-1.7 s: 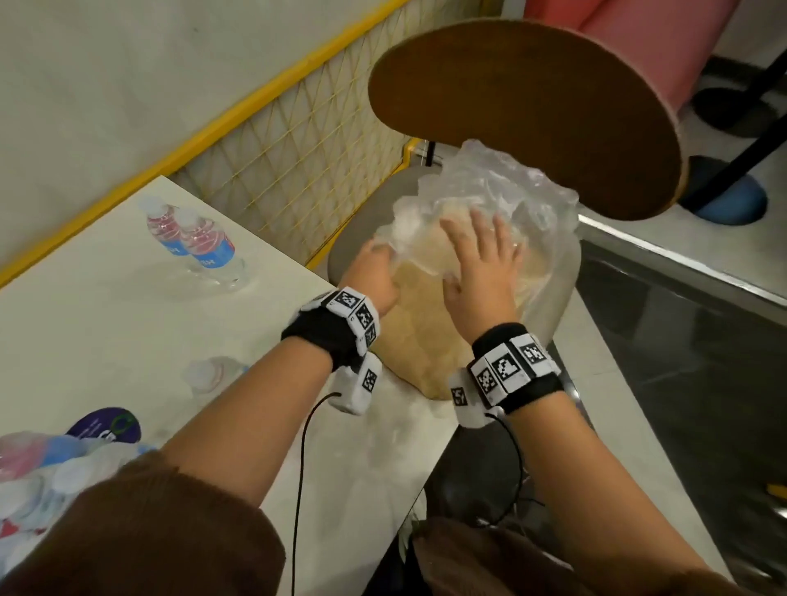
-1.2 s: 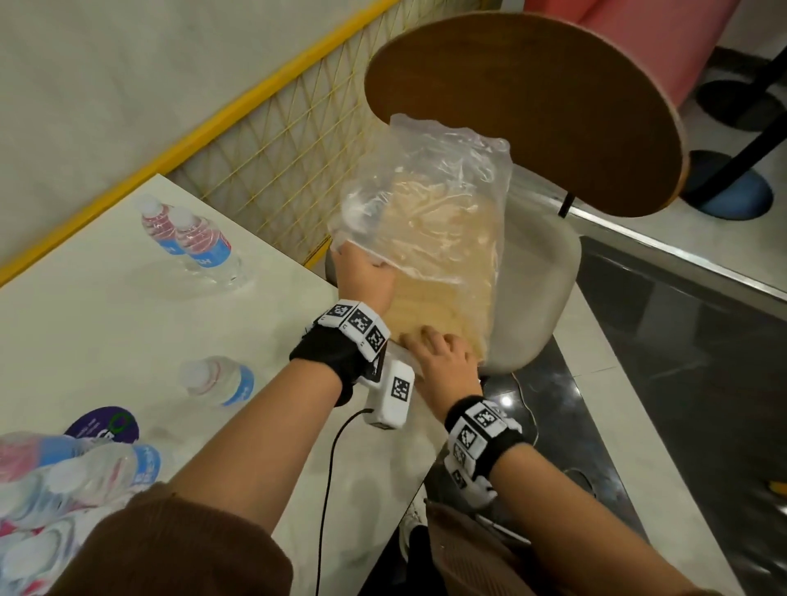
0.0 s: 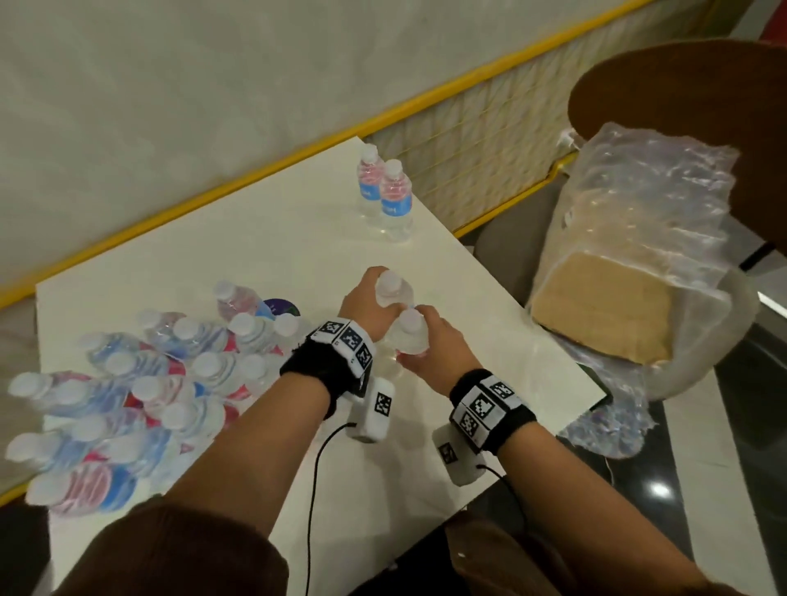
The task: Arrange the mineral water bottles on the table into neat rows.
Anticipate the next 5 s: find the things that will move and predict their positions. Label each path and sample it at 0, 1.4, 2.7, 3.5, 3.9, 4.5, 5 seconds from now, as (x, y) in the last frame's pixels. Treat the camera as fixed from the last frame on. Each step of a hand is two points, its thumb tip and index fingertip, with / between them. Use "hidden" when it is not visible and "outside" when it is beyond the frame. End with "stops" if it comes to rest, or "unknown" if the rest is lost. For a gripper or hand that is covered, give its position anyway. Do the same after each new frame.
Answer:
small water bottle: (392, 292) (401, 227) (407, 218) stops
small water bottle: (407, 337) (437, 237) stops
left hand: (406, 302)/(390, 278) (413, 244)/(387, 222) (410, 239)/(392, 236) (396, 169)/(384, 154) (390, 172)/(388, 160) (421, 193)/(417, 174) (412, 196)/(416, 181)
right hand: (397, 357)/(410, 315) (433, 256)/(453, 228) (438, 248)/(455, 221) (440, 251)/(458, 226) stops

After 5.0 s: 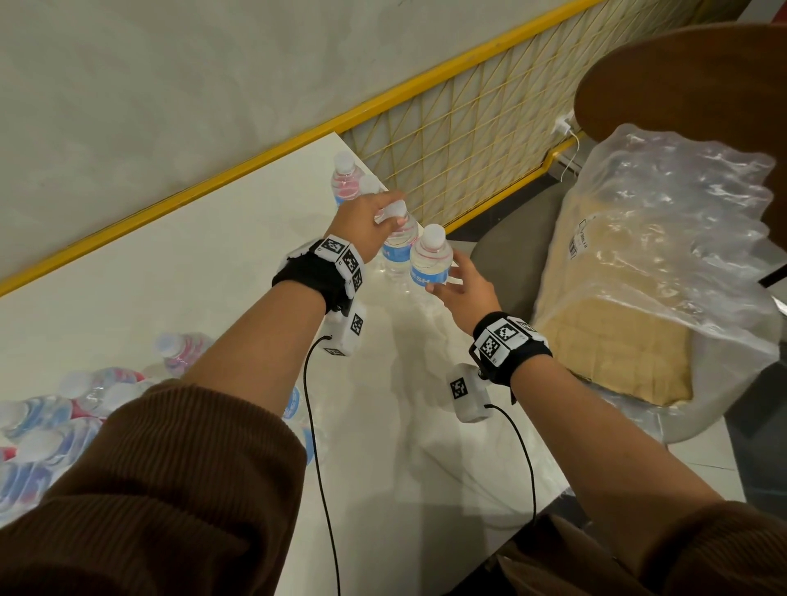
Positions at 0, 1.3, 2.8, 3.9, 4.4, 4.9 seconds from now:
small water bottle: hidden hidden (384, 384) (443, 312) (445, 311) (456, 314)
small water bottle: hidden hidden (421, 404) (488, 329) (490, 327) (504, 324)
left hand: (397, 217)/(401, 197) (387, 210)/(380, 191) (389, 359)/(390, 344) (457, 347)/(433, 300) (455, 352)/(434, 305) (459, 349)/(439, 309)
right hand: (429, 282)/(448, 250) (424, 309)/(447, 278) (406, 419)/(436, 368) (473, 354)/(507, 304) (481, 347)/(507, 303) (496, 346)/(518, 303)

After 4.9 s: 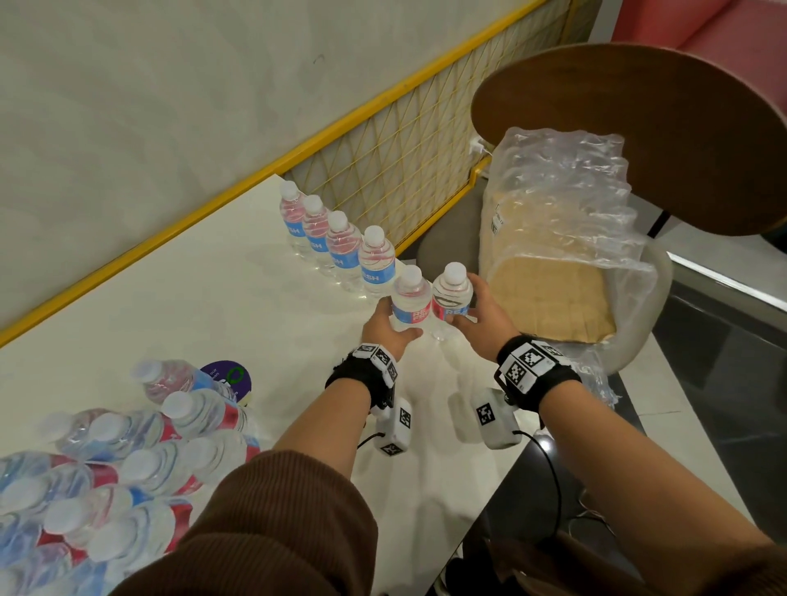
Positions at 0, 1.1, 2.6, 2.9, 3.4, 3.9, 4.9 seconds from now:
small water bottle: (411, 301) (404, 294) (404, 286) stops
small water bottle: (451, 297) (454, 305) (442, 298) (440, 300) stops
left hand: (420, 330)/(396, 300) (416, 316)/(390, 294) (418, 308)/(393, 294) (418, 309)/(393, 293) (410, 312)/(389, 304) (409, 316)/(382, 301) (198, 458)/(206, 423)
right hand: (448, 316)/(459, 277) (446, 330)/(471, 295) (436, 321)/(457, 289) (441, 321)/(454, 289) (432, 324)/(452, 293) (432, 327)/(456, 298) (215, 571)/(232, 482)

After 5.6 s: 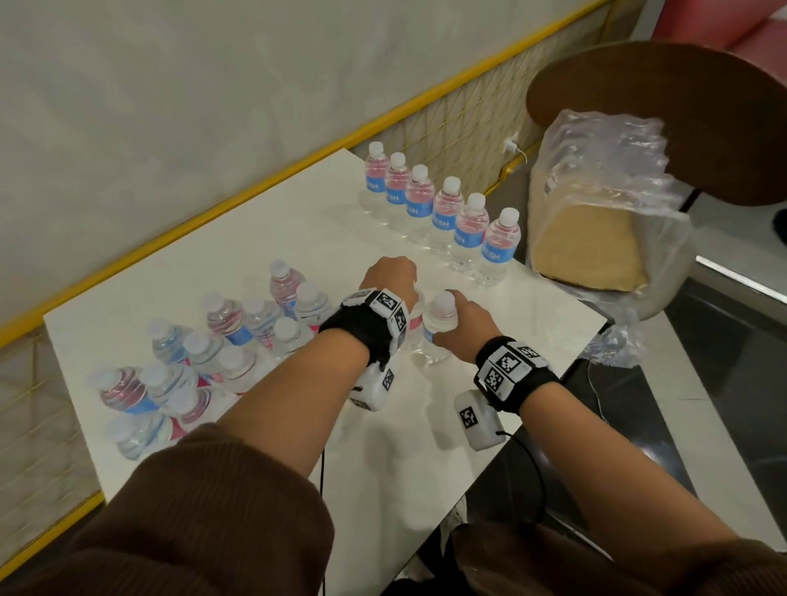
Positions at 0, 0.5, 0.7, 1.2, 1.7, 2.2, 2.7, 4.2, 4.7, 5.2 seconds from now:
small water bottle: (412, 313) (407, 247) (390, 232) (372, 239) (353, 221) (353, 207) (349, 203) (351, 198) (352, 195) (353, 191)
small water bottle: (437, 326) (435, 255) (426, 243) (408, 236) (387, 214) (382, 209) (373, 218) (376, 205) stops
left hand: (411, 290)/(408, 279) (410, 222)/(397, 215) (401, 217)/(376, 213) (391, 255)/(364, 247) (371, 244)/(347, 235) (365, 226)/(345, 218) (358, 223)/(342, 217) (359, 221)/(351, 212) (364, 219)/(354, 208) (358, 214)/(343, 196)
right hand: (427, 334)/(441, 298) (427, 267)/(434, 231) (416, 260)/(436, 228) (406, 255)/(418, 233) (385, 234)/(402, 221) (382, 226)/(393, 211) (373, 241)/(383, 210) (375, 223)/(393, 213) stops

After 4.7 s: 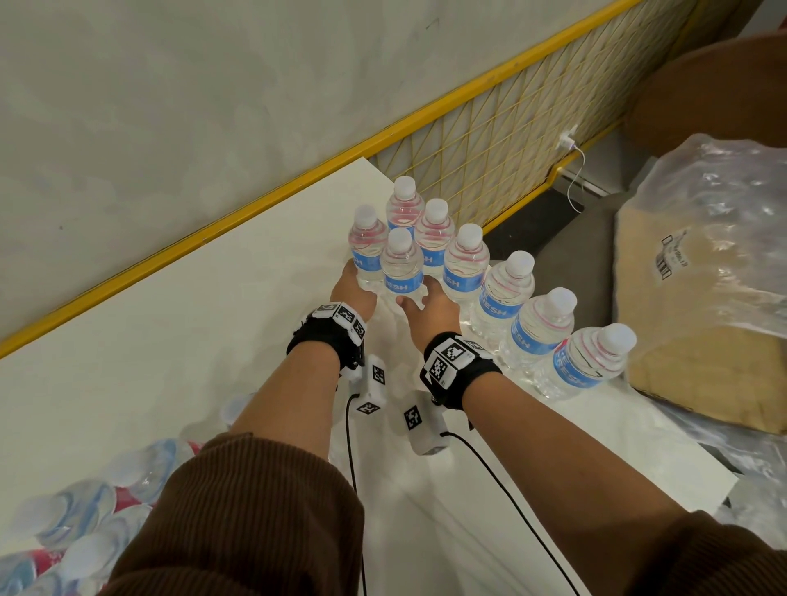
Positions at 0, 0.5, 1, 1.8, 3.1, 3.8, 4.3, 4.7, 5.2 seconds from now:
small water bottle: hidden hidden hidden hidden (414, 517) (462, 407) (430, 391) (424, 383) (420, 344)
small water bottle: hidden hidden hidden hidden outside (534, 468) (517, 435) (499, 416) (482, 390)
left hand: (382, 282)/(370, 260) (374, 276)/(355, 246) (374, 283)/(353, 242) (341, 365)/(345, 329) (408, 454)/(415, 430) (476, 385)/(451, 346) (460, 427)/(410, 367) (452, 416)/(406, 380) (437, 386)/(408, 350)
right hand: (402, 294)/(423, 275) (403, 295)/(425, 276) (403, 294)/(426, 273) (354, 526)/(348, 498) (514, 542)/(503, 477) (489, 452)/(510, 382) (497, 432)/(518, 370) (486, 424)/(512, 375) (453, 402)/(489, 361)

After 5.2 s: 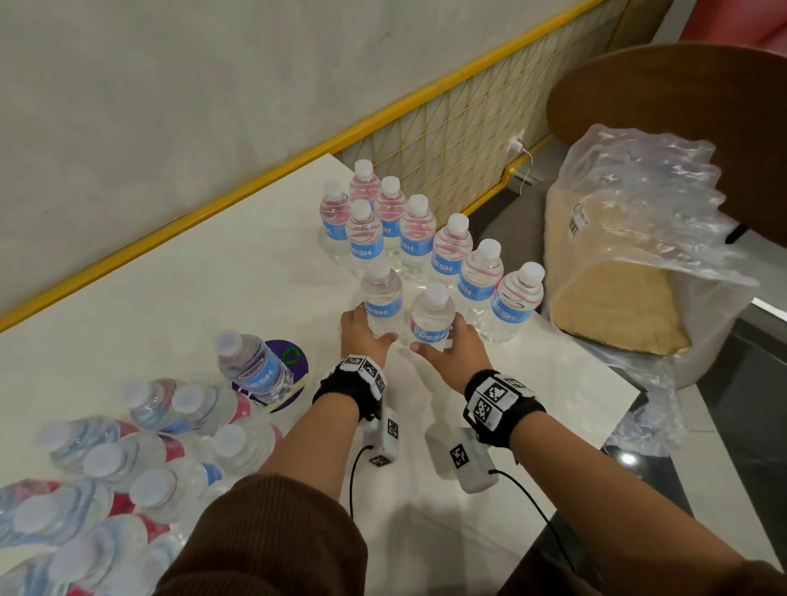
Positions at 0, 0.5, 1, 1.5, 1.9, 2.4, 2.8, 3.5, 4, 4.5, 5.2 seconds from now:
small water bottle: (382, 299) (380, 268) (383, 260) stops
small water bottle: (430, 321) (415, 288) (416, 282) (420, 278) stops
small water bottle: hidden hidden hidden hidden hidden hidden (253, 449) (364, 421) (445, 339) (440, 326) (428, 320)
small water bottle: hidden hidden hidden hidden hidden hidden hidden (407, 433) (482, 361) (480, 346) (484, 331)
left hand: (399, 337)/(374, 310) (390, 302)/(368, 286) (388, 294)/(369, 288) (391, 293)/(373, 287) (382, 309)/(370, 289) (299, 343)/(306, 324) (243, 441)/(250, 408) (366, 396)/(371, 376) (454, 317)/(448, 295) (453, 347)/(434, 298) (446, 355)/(415, 328)
right hand: (411, 342)/(441, 310) (410, 317)/(434, 291) (407, 311)/(433, 298) (411, 306)/(437, 302) (408, 327)/(429, 318) (324, 474)/(315, 450) (223, 558)/(233, 486) (398, 448)/(427, 414) (479, 370)/(498, 339) (463, 365)/(498, 338) (483, 356)/(507, 323)

